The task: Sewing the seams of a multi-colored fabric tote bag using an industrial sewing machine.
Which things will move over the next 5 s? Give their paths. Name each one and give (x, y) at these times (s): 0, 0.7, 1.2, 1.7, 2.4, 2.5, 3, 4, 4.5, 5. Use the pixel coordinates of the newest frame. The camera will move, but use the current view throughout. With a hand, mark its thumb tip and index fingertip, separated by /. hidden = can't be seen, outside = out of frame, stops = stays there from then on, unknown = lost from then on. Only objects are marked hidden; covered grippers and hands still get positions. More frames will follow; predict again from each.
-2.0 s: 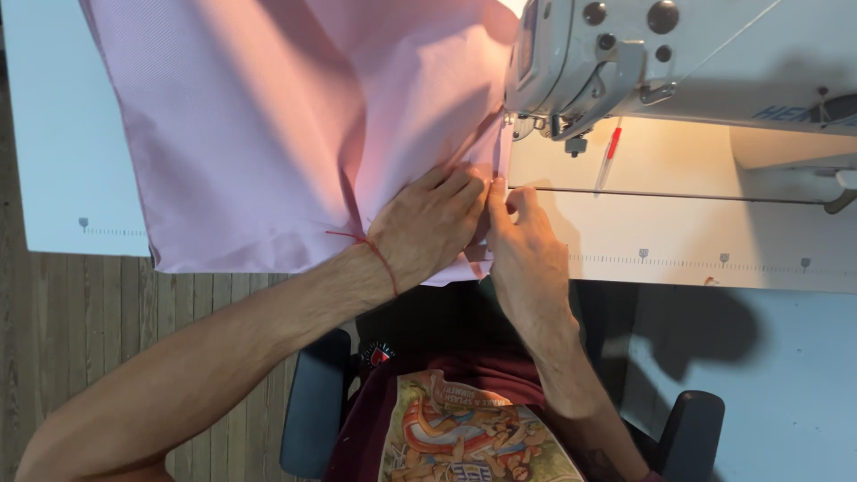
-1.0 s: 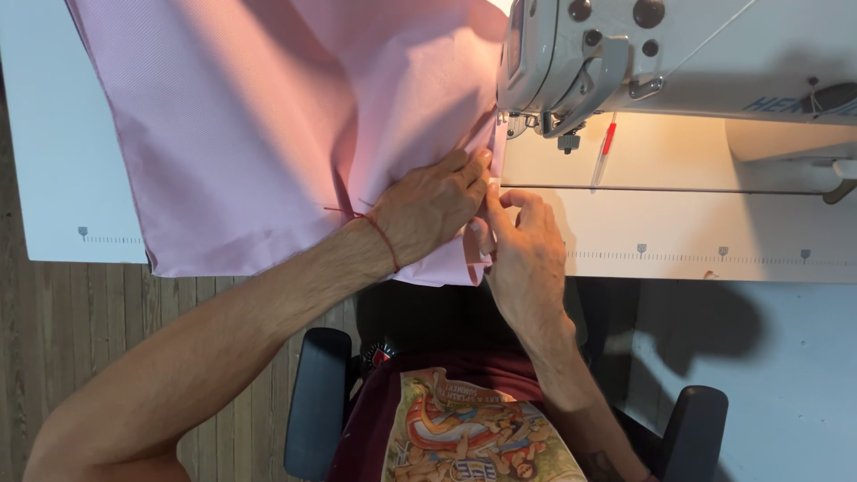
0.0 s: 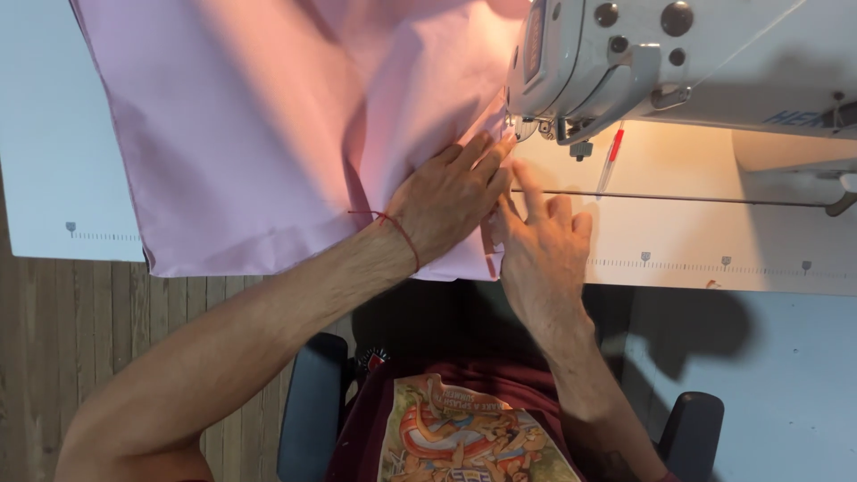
pink, blue and white fabric tote bag: (305, 134) (299, 122) (296, 112) (308, 104) (297, 134) (290, 127) (319, 125) (323, 121) stops
left hand: (489, 192)/(492, 170) (489, 167)/(495, 139) (484, 152)/(490, 118) (470, 239)/(489, 177) (485, 327)/(483, 313) (488, 320)/(481, 310) (481, 170)/(484, 145) (478, 174)/(493, 119) (479, 159)/(488, 106) (481, 179)/(482, 161)
right hand: (514, 239)/(504, 190) (503, 202)/(502, 171) (513, 200)/(501, 156) (504, 203)/(516, 149) (511, 209)/(514, 157) (506, 223)/(509, 174) (496, 240)/(508, 189) (491, 231)/(509, 175) (492, 212)/(510, 157) (491, 224)/(502, 186)

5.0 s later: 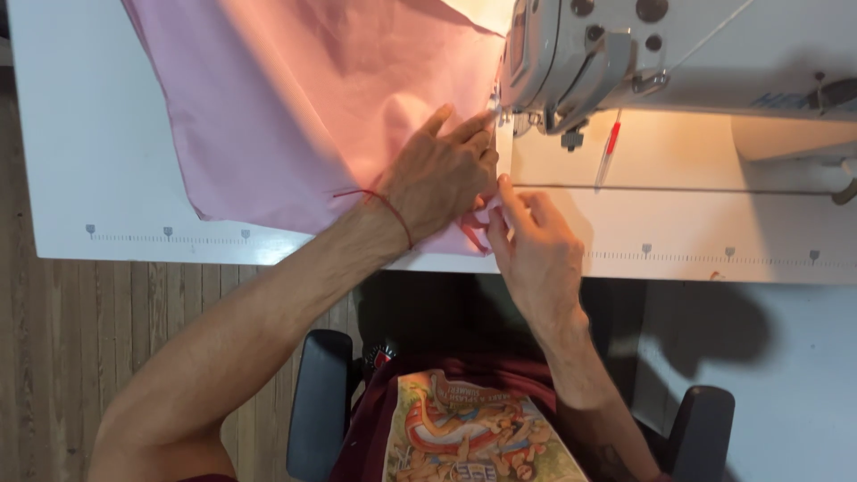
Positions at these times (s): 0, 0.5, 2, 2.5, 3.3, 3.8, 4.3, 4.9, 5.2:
pink, blue and white fabric tote bag: (328, 114) (319, 110) (305, 114) (301, 118) (333, 112) (331, 110) (332, 103) (333, 82) (334, 76)
left hand: (481, 172)/(481, 154) (452, 252)/(439, 219) (483, 248)/(482, 212) (476, 246)/(481, 204) (486, 178)/(478, 168) (482, 176)/(482, 141) (495, 163)/(488, 107) (491, 133)/(492, 82) (490, 116)/(496, 71)
right hand: (492, 216)/(502, 177) (522, 203)/(522, 198) (515, 207)/(517, 188) (496, 225)/(503, 209) (497, 228)/(505, 225) (495, 230)/(504, 223) (496, 203)/(503, 198) (495, 168)/(504, 167) (496, 164)/(503, 145)

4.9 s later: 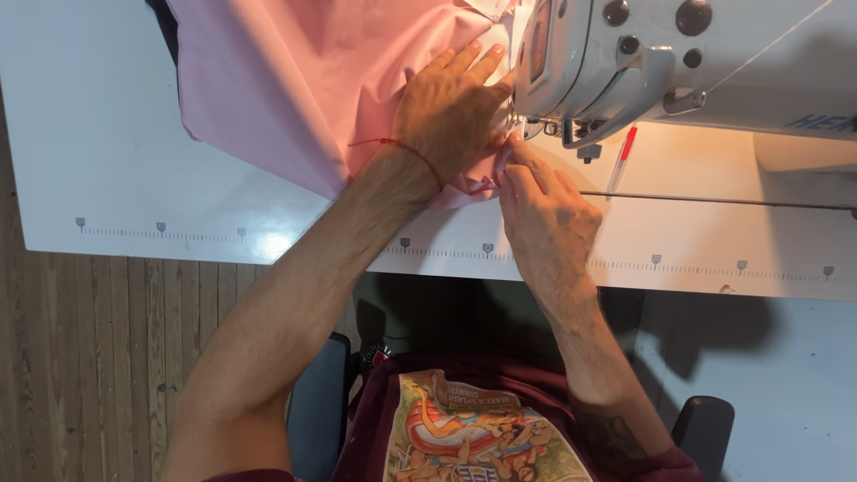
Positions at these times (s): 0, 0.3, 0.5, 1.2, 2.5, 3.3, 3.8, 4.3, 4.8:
pink, blue and white fabric tote bag: (335, 83) (335, 77) (330, 73) (294, 94) (311, 318) (270, 230) (263, 174) (251, 171) (250, 190)
left hand: (499, 141)/(502, 88) (498, 123)/(507, 76) (500, 116)/(510, 65) (475, 257)/(489, 234) outside (171, 365)/(124, 398) (512, 200)/(503, 195) (469, 179)/(476, 110) (478, 203)/(494, 144)
right hand: (502, 179)/(511, 178) (503, 174)/(511, 155) (504, 168)/(507, 142) (521, 165)/(546, 130) (459, 370)/(452, 318) (482, 432)/(458, 413) (518, 259)/(548, 219) (505, 248)/(515, 211) (498, 267)/(518, 213)

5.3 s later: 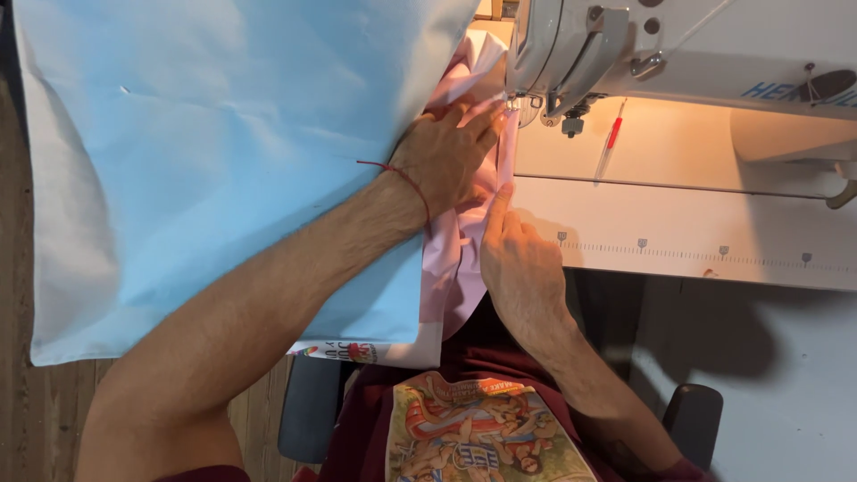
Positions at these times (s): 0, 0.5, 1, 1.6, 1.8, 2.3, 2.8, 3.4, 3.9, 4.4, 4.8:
pink, blue and white fabric tote bag: (261, 167) (264, 163) (264, 156) (256, 143) (254, 130) (257, 137) (259, 133) (251, 112) (247, 95) (256, 107) (264, 106)
left hand: (480, 197)/(496, 118) (472, 189)/(500, 105) (476, 185)/(503, 96) (468, 151)/(502, 45) (468, 139)/(506, 31) (488, 150)/(508, 66) (486, 151)/(509, 54) unknown
right hand: (487, 244)/(513, 187) (492, 235)/(510, 182) (491, 219)/(512, 167) (501, 196)/(514, 142) (502, 187)/(516, 131) (494, 206)/(503, 171) (499, 224)/(507, 172) (501, 203)/(509, 149) (499, 180)/(510, 127) (498, 222)/(505, 164) (500, 208)/(506, 167)

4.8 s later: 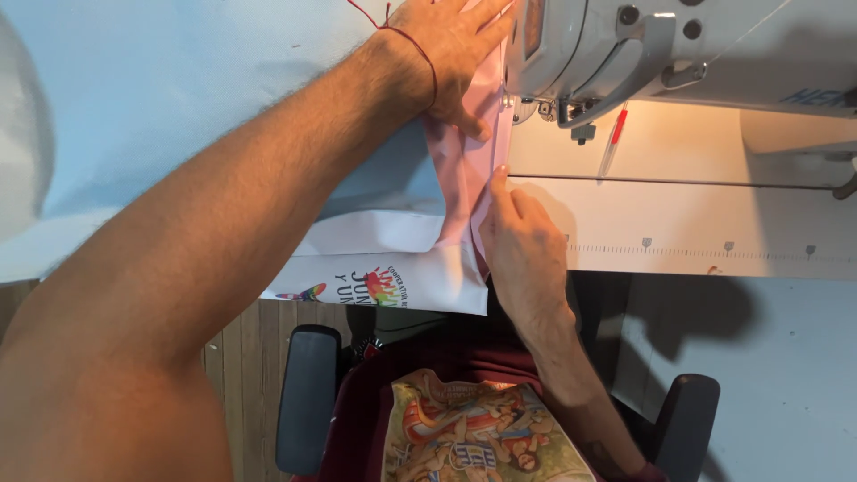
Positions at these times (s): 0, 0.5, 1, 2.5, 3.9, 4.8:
pink, blue and white fabric tote bag: (228, 107) (219, 100) (208, 85) (217, 90) (285, 170) (240, 147)
right hand: (495, 212)/(501, 168) (499, 232)/(504, 160) (500, 210)/(510, 137) (503, 216)/(506, 152) (487, 230)/(492, 178) (506, 234)/(503, 176)

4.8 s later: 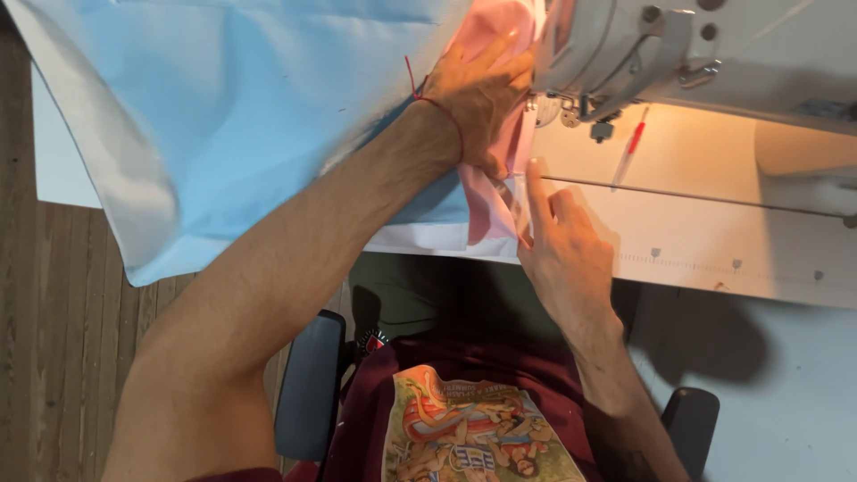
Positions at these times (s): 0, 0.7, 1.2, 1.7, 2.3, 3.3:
pink, blue and white fabric tote bag: (281, 127) (295, 127) (292, 105) (291, 94) (293, 91) (290, 77)
left hand: (491, 180)/(537, 64) (502, 161)/(523, 73) (508, 145)/(537, 34) (513, 124)/(534, 35) (521, 113)/(537, 41) (517, 107)/(531, 36)
right hand: (525, 230)/(528, 173) (524, 227)/(519, 173) (528, 213)/(526, 154) (533, 192)/(525, 131) (535, 180)/(532, 116) (524, 170)/(530, 120)

